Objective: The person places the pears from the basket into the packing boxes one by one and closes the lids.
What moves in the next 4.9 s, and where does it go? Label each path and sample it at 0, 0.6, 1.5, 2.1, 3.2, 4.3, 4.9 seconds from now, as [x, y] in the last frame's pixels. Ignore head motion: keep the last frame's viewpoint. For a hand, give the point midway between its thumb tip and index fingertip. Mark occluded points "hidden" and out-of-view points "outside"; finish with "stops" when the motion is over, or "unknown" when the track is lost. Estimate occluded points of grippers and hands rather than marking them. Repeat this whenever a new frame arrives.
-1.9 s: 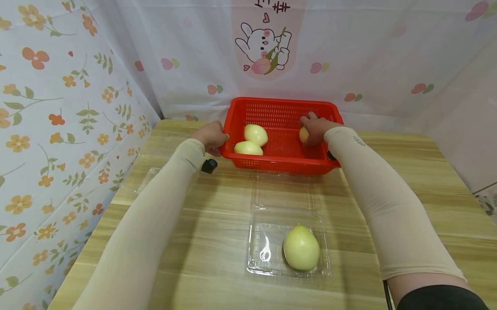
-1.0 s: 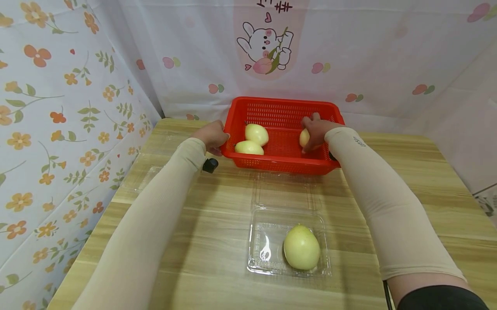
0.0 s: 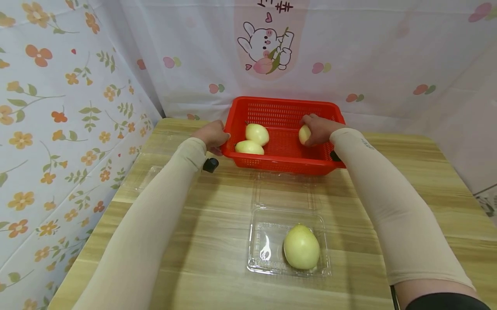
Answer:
pale yellow pear: [308, 134] [306, 132] [307, 131] [307, 132] [305, 142] [314, 159] [317, 167]
right hand: [306, 137] [304, 134] [306, 132] [307, 133] [304, 144] [313, 161] [315, 169]

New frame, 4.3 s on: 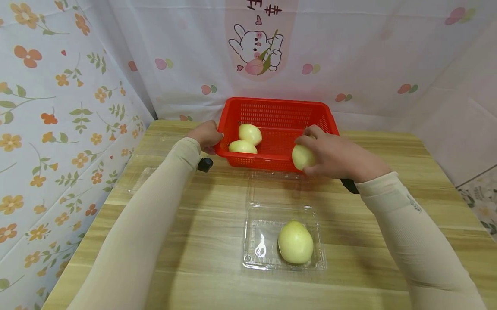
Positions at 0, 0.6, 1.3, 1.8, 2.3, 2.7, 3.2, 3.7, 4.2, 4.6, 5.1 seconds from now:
pale yellow pear: [304, 157] [307, 164] [296, 180] [281, 200] [271, 217] [267, 225] [264, 231] [263, 233] [262, 234] [265, 232] [266, 231]
right hand: [304, 158] [306, 167] [295, 184] [280, 204] [269, 219] [266, 229] [266, 236] [266, 238] [265, 238] [267, 230] [290, 201]

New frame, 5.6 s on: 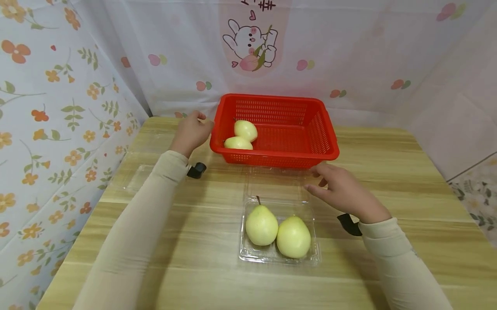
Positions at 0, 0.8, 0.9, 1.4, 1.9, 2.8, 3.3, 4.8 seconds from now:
pale yellow pear: [262, 226] [262, 226] [262, 226] [262, 226] [262, 226] [262, 227] [261, 232] [262, 239]
pale yellow pear: [294, 238] [294, 238] [294, 238] [294, 238] [294, 238] [294, 239] [295, 245] [296, 251]
left hand: [210, 121] [241, 175] [243, 178] [245, 184] [249, 187] [251, 193] [248, 197] [247, 203]
right hand: [310, 184] [316, 191] [317, 191] [313, 195] [310, 196] [310, 198] [313, 201] [315, 209]

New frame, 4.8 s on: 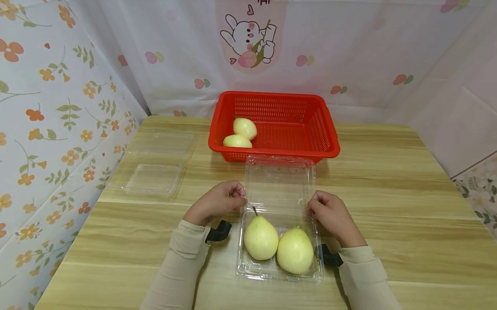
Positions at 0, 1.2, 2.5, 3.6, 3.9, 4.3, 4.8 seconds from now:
pale yellow pear: [261, 239] [258, 224] [257, 212] [257, 199] stops
clear plastic clamshell box: [280, 224] [276, 214] [275, 204] [274, 197] [273, 201] stops
pale yellow pear: [295, 251] [290, 238] [289, 224] [287, 210] stops
left hand: [246, 202] [245, 184] [242, 175] [241, 170] [241, 177] [240, 185] [236, 193]
right hand: [315, 208] [315, 198] [317, 178] [313, 173] [312, 179] [312, 186] [308, 196]

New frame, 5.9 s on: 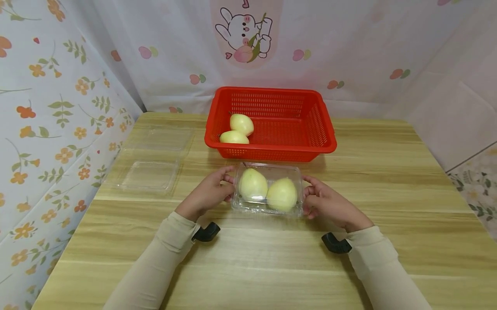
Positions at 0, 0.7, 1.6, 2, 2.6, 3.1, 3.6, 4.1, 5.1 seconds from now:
pale yellow pear: [253, 186] [252, 182] [253, 180] [253, 180] [253, 180] [253, 179] [253, 180] [255, 182] [265, 184]
clear plastic clamshell box: [268, 189] [268, 184] [267, 183] [267, 182] [267, 182] [268, 182] [268, 182] [271, 183] [281, 185]
pale yellow pear: [282, 195] [282, 189] [282, 187] [282, 187] [281, 186] [282, 186] [281, 185] [284, 187] [294, 189]
left hand: [237, 179] [240, 182] [238, 183] [238, 183] [238, 183] [236, 182] [237, 181] [239, 184] [248, 185]
right hand: [305, 189] [305, 186] [303, 188] [302, 188] [302, 188] [308, 186] [305, 181] [307, 181] [318, 183]

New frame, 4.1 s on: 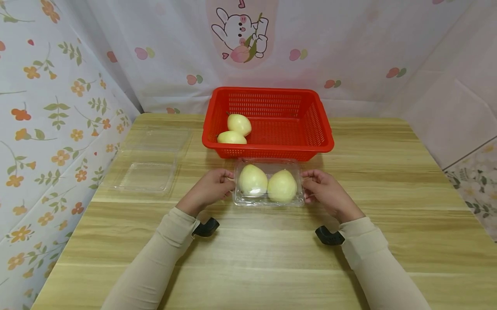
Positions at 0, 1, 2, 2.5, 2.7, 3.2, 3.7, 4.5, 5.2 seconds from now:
pale yellow pear: [253, 182] [262, 184] [280, 188] [292, 190] [297, 192] [309, 194] [320, 196] [332, 197] [338, 198]
clear plastic clamshell box: [269, 183] [279, 185] [296, 188] [309, 190] [314, 192] [327, 195] [338, 196] [351, 198] [357, 198]
pale yellow pear: [282, 187] [292, 189] [310, 192] [323, 195] [328, 197] [340, 198] [351, 200] [363, 202] [370, 202]
left hand: [237, 184] [246, 185] [263, 188] [276, 190] [281, 192] [294, 196] [306, 197] [319, 199] [325, 200]
right hand: [305, 180] [316, 182] [333, 185] [346, 187] [352, 188] [364, 190] [374, 191] [387, 193] [395, 192]

